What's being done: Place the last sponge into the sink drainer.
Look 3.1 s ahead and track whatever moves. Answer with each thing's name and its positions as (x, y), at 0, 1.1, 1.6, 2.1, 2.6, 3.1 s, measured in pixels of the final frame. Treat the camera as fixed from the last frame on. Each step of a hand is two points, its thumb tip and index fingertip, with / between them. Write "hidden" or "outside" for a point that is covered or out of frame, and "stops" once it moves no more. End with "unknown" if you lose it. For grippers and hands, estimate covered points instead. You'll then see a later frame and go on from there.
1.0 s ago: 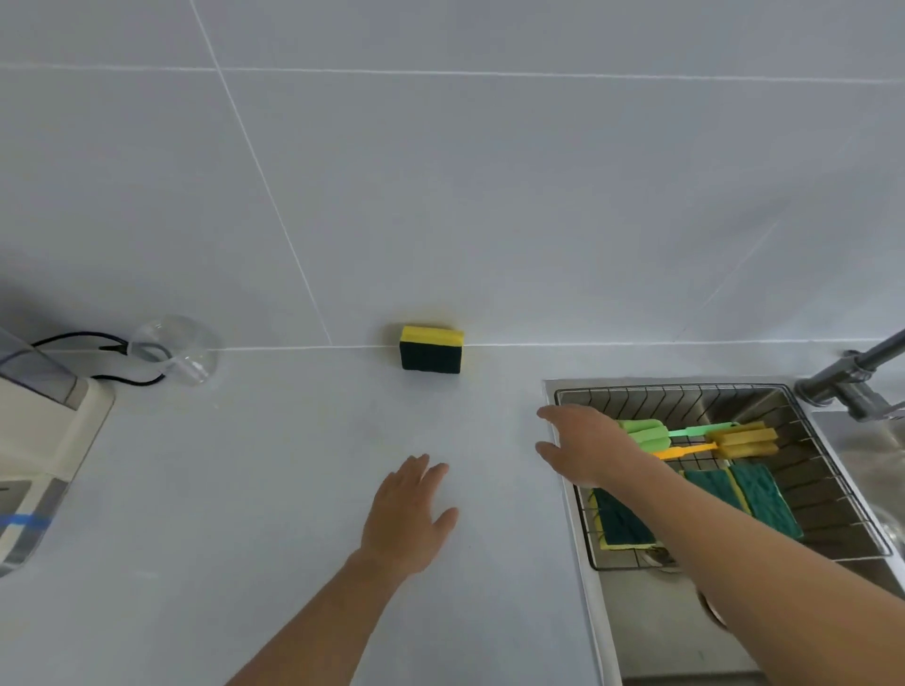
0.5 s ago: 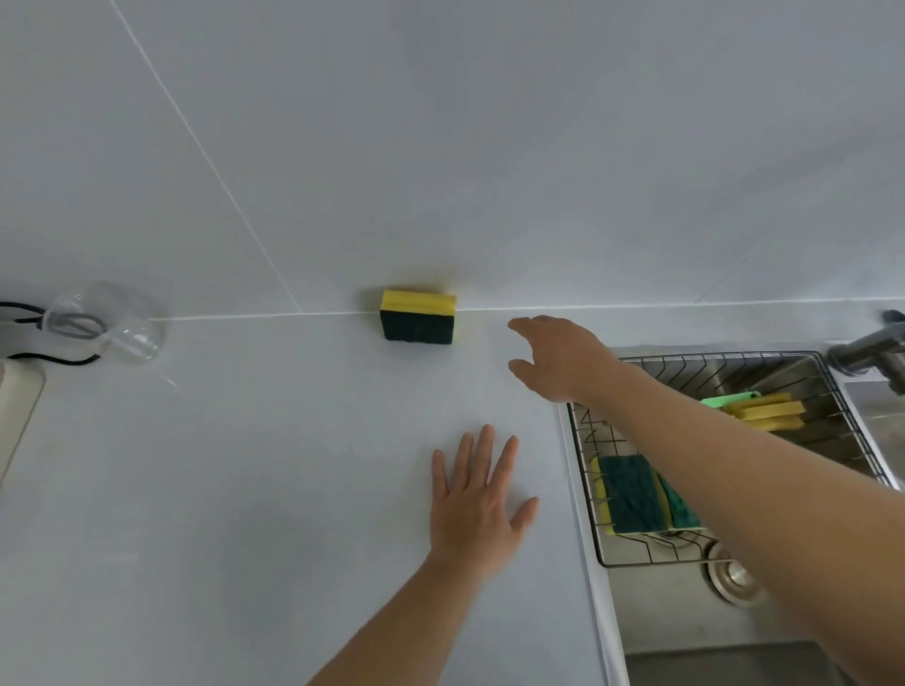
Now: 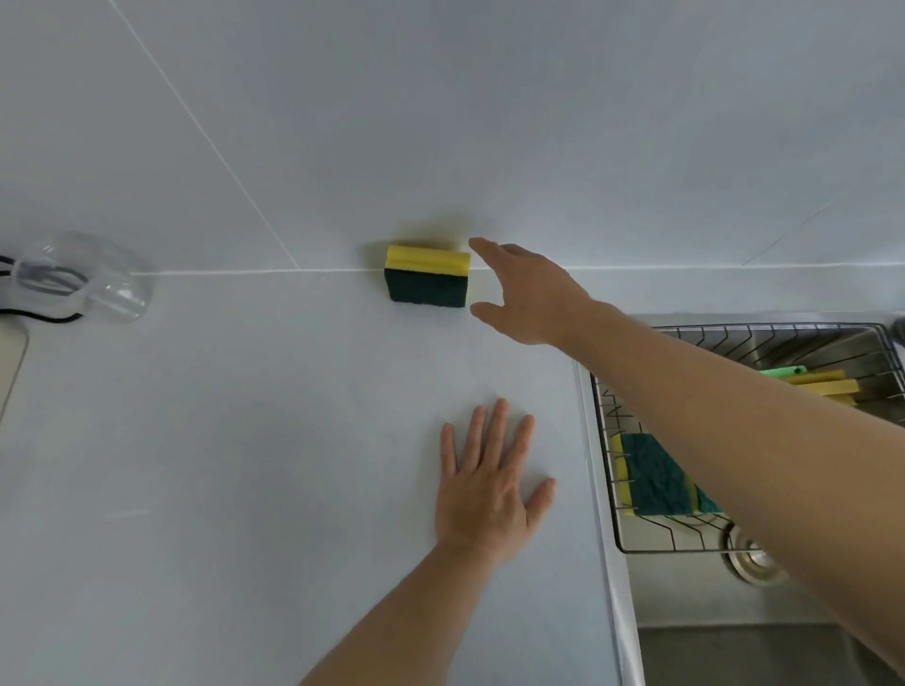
yellow and dark green sponge: (427, 276) (553, 356) (675, 442) (667, 463) (667, 472) (678, 462)
right hand: (476, 302)/(475, 235) (581, 383)/(594, 349) (706, 473)/(700, 448) (693, 488)/(690, 478) (683, 484)/(682, 456) (701, 473)/(695, 449)

